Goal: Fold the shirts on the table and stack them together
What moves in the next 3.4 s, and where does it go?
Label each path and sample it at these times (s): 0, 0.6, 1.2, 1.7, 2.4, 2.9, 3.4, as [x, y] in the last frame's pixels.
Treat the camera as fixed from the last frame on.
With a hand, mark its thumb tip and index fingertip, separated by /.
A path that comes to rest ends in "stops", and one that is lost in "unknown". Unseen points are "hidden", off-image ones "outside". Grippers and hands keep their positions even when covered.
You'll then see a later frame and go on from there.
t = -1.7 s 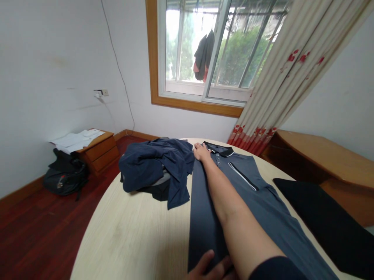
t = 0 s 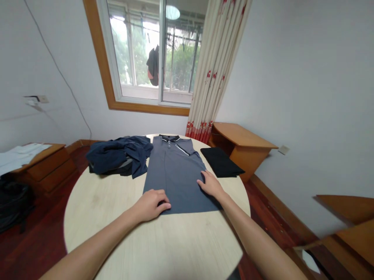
slate gray polo shirt with black collar: [175, 171] [177, 171] [171, 170] [171, 168] [170, 169] [170, 172] [174, 182]
left hand: [171, 205]/[169, 206] [220, 221]/[206, 204] [194, 187]/[192, 196] [189, 191]/[185, 202] [180, 190]/[171, 202] [169, 187]/[169, 176] [191, 227]/[196, 202]
right hand: [198, 179]/[201, 171] [206, 187]/[207, 182] [196, 160]/[196, 161] unknown

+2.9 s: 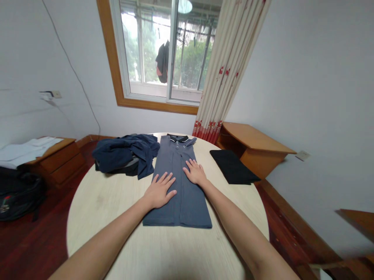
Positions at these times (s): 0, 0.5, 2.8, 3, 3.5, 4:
slate gray polo shirt with black collar: [177, 175] [181, 187] [185, 182] [181, 180] [181, 180] [182, 175]
left hand: [176, 191]/[176, 179] [201, 242]/[207, 213] unknown
right hand: [184, 168]/[187, 161] [190, 175]/[191, 167] [194, 142]/[196, 142] [187, 148]/[190, 145] [183, 148]/[187, 147] [185, 143]/[186, 144]

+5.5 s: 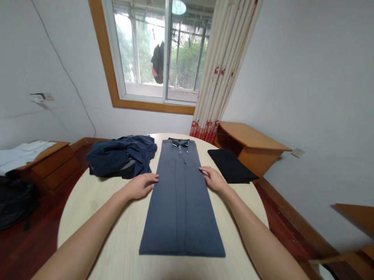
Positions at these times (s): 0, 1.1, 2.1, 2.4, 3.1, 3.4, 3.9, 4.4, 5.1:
slate gray polo shirt with black collar: [181, 185] [188, 225] [180, 186] [180, 187] [183, 212] [182, 208] [181, 204] [182, 209] [182, 201]
right hand: [205, 176]/[198, 169] [224, 238]/[220, 243] [207, 199]/[208, 198] [210, 198]/[210, 198] [221, 225]/[220, 221] [199, 177]/[199, 175] [201, 166]/[198, 163] [189, 176]/[189, 166] [196, 173]/[198, 166]

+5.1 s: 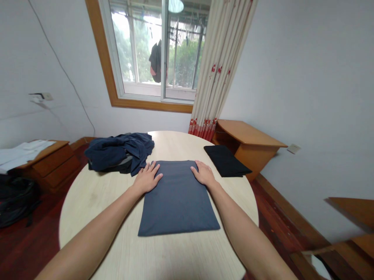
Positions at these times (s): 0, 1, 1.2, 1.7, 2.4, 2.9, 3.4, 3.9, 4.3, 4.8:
slate gray polo shirt with black collar: [178, 194] [176, 169] [176, 170] [177, 171] [177, 168] [175, 167] [177, 170] [177, 179] stops
left hand: [162, 175]/[159, 166] [176, 185]/[176, 174] [168, 183]/[166, 172] [151, 180]/[158, 172] [155, 176]/[158, 176] [158, 175]/[154, 164] [157, 178]/[154, 169] [158, 170]/[152, 162] [154, 169]/[153, 164] [174, 181]/[171, 170]
right hand: [192, 167]/[194, 161] [176, 178]/[175, 168] [182, 175]/[184, 166] [203, 178]/[199, 166] [200, 174]/[197, 170] [195, 168]/[197, 162] [199, 172]/[202, 166] [196, 168]/[198, 163] [198, 166]/[199, 162] [180, 172]/[181, 165]

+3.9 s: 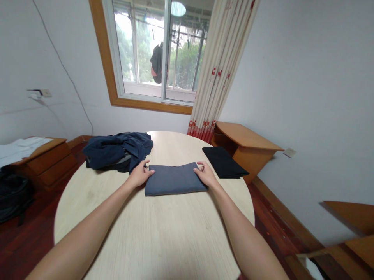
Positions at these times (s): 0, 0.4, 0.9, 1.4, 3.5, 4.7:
slate gray polo shirt with black collar: [175, 179] [173, 177] [173, 178] [176, 177] [168, 197] [224, 161]
left hand: [156, 169]/[150, 161] [152, 169]/[152, 164] [172, 181]/[170, 170] [171, 182]/[168, 169] [166, 167]/[166, 163] [171, 176]/[172, 178]
right hand: [194, 168]/[196, 164] [197, 166]/[197, 163] [178, 173]/[179, 165] [194, 166]/[194, 162] [180, 171]/[177, 165] [218, 150]/[221, 147]

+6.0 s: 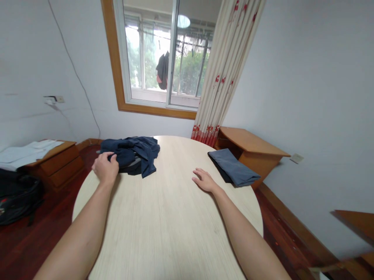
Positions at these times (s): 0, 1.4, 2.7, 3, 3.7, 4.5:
navy blue polo shirt: [131, 152] [183, 171] [167, 188] [165, 193] [168, 191] [179, 180]
left hand: [114, 156]/[114, 154] [193, 212]/[190, 181] [152, 159]/[151, 157] [156, 167]/[155, 165] [152, 182]/[160, 172] [161, 174]/[158, 164]
right hand: [193, 178]/[192, 172] [200, 165]/[200, 165] [210, 161]/[209, 163] [197, 169]/[198, 169] [204, 179]/[201, 179] [206, 167]/[205, 167]

